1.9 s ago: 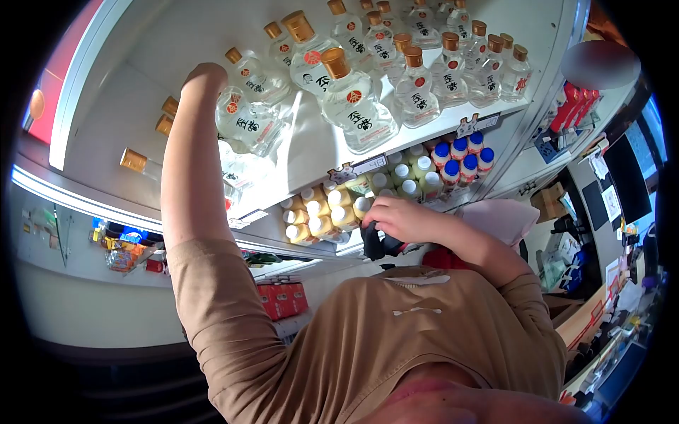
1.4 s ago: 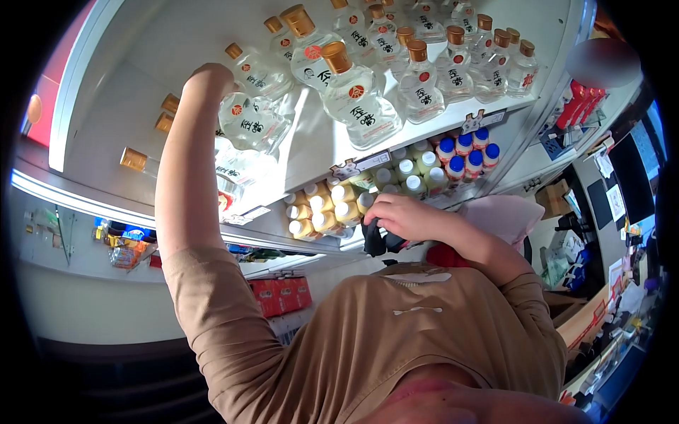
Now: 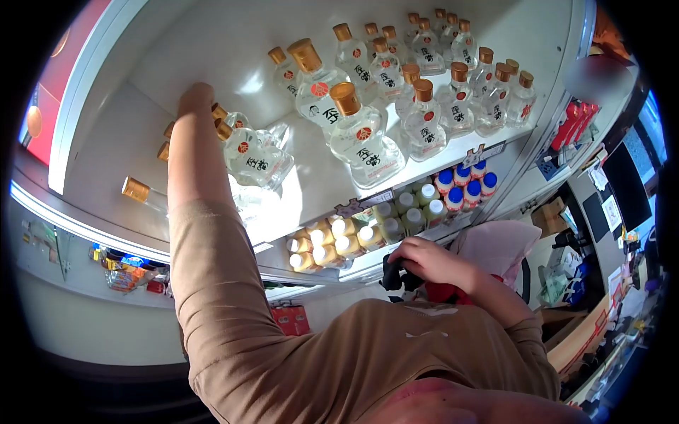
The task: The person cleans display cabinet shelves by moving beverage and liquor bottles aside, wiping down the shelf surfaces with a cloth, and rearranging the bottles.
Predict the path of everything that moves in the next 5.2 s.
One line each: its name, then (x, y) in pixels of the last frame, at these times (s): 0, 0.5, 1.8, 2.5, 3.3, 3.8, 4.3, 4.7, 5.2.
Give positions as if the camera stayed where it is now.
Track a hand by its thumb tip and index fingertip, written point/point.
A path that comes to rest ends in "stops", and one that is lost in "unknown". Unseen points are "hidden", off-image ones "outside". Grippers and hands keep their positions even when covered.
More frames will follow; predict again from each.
dark cloth with pink trim: (399, 276) (400, 281) (397, 290) (397, 298) (389, 303) (216, 142) (265, 132) (283, 119) (288, 146)
large clear gold-capped liquor bottle: (323, 100) (322, 96) (372, 70) stops
pair of small clear liquor bottles: (239, 123) (239, 123) (239, 123) (261, 144) (225, 215) (263, 369) (275, 369) (272, 363) (274, 357)
left hand: (203, 102)/(204, 99) (300, 71)/(302, 49) (240, 111)/(225, 97) (232, 100)/(225, 103) (173, 157)/(165, 156) (242, 364)/(231, 357) (262, 372)/(249, 367) (257, 366)/(246, 361) (259, 359)/(249, 354)
right hand: (402, 266)/(394, 260) (402, 271)/(392, 266) (396, 278)/(387, 274) (398, 286)/(387, 282) (395, 274)/(381, 266) (180, 106)/(183, 99) (266, 133)/(270, 128) (296, 121)/(295, 117) (289, 138)/(275, 142)

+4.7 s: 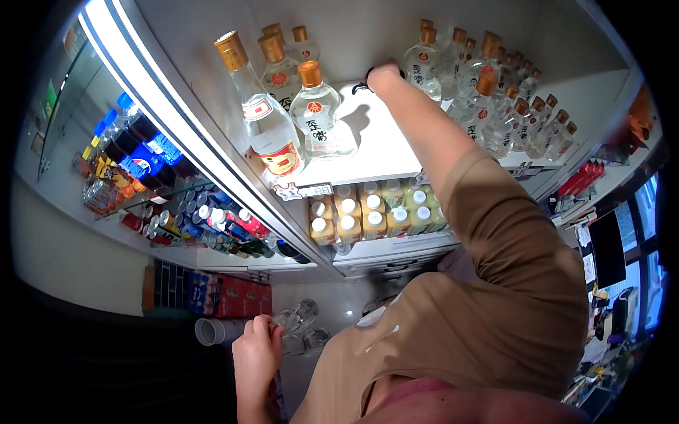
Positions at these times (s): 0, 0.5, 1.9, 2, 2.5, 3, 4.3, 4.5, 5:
dark cloth with pink trim: (366, 81) (367, 105) (370, 106) (371, 95) (376, 122) (394, 174) (397, 157) (397, 222) (444, 277)
pair of small clear liquor bottles: (298, 329) (302, 321) (307, 317) (304, 317) (305, 312) (307, 310) (302, 317) (304, 316) (314, 317)
left hand: (281, 330)/(269, 323) (285, 322)/(275, 313) (292, 318)/(282, 310) (289, 319)/(279, 312) (288, 314)/(279, 307) (291, 312)/(282, 303) (284, 320)/(277, 312) (285, 319)/(279, 310) (301, 315)/(295, 305)
right hand: (379, 87)/(377, 84) (374, 98)/(353, 97) (374, 89)/(359, 94) (378, 79)/(361, 85) (381, 115)/(358, 112) (392, 144)/(390, 143) (405, 152)/(383, 144) (399, 222)/(379, 212) (453, 275)/(441, 265)

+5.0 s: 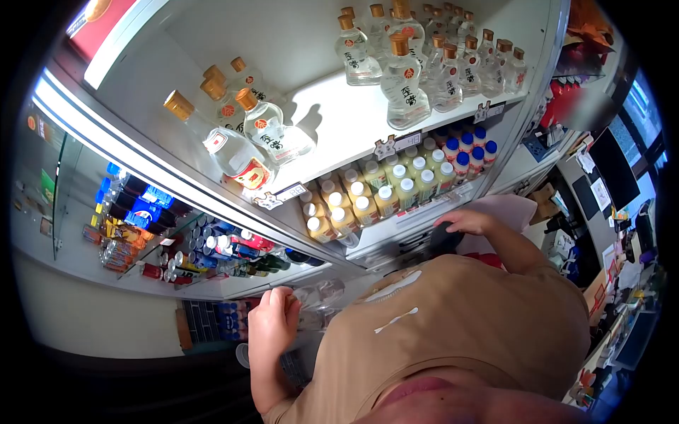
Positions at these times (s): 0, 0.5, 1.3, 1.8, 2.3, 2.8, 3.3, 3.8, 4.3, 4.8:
dark cloth with pink trim: (443, 240) (439, 237) (462, 242) (470, 239) (476, 252) (476, 251) (479, 248) (475, 245) (480, 248) (470, 239)
pair of small clear liquor bottles: (316, 304) (357, 217) (408, 58) (334, 73) hidden hidden hidden hidden hidden (376, 48)
left hand: (297, 302)/(289, 293) (295, 186)/(284, 172) (318, 43)/(305, 43) (291, 45)/(289, 43) (389, 34)/(384, 31) (393, 35)/(388, 29) (383, 34)/(378, 26) (372, 33)/(366, 23) (336, 33)/(330, 20) (319, 32)/(309, 17)
right hand: (451, 235)/(437, 229) (460, 236)/(456, 233) (468, 239)/(465, 241) (475, 236)/(471, 237) (483, 231)/(477, 228) (484, 228)/(478, 227) (485, 228)/(478, 225) (478, 223)/(473, 220) (484, 225)/(478, 225) (478, 222)/(473, 224)

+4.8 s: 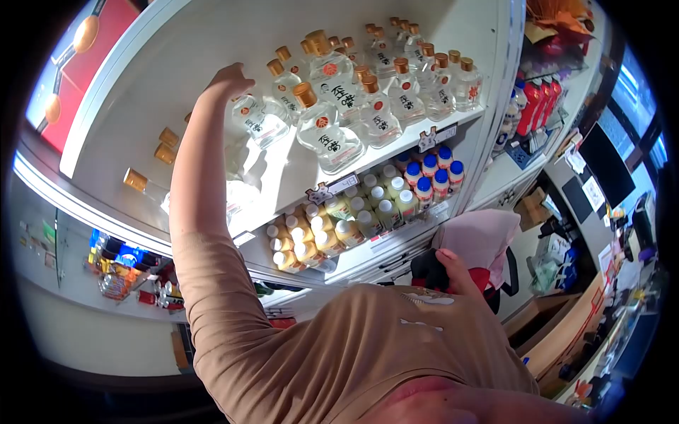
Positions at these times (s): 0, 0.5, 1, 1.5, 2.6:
dark cloth with pink trim: (429, 269) (429, 270) (425, 272) (421, 273) (413, 269)
large clear gold-capped liquor bottle: (334, 81) (334, 81) (334, 81) (333, 80) (230, 151)
left hand: (251, 83)/(244, 66) (285, 72)/(278, 60) (283, 67)/(276, 52) (328, 50)/(316, 44) (198, 127)/(189, 117)
right hand: (437, 252)/(432, 254) (439, 255)/(434, 256) (434, 256)/(429, 259) (429, 256)/(425, 259) (418, 253)/(414, 255)

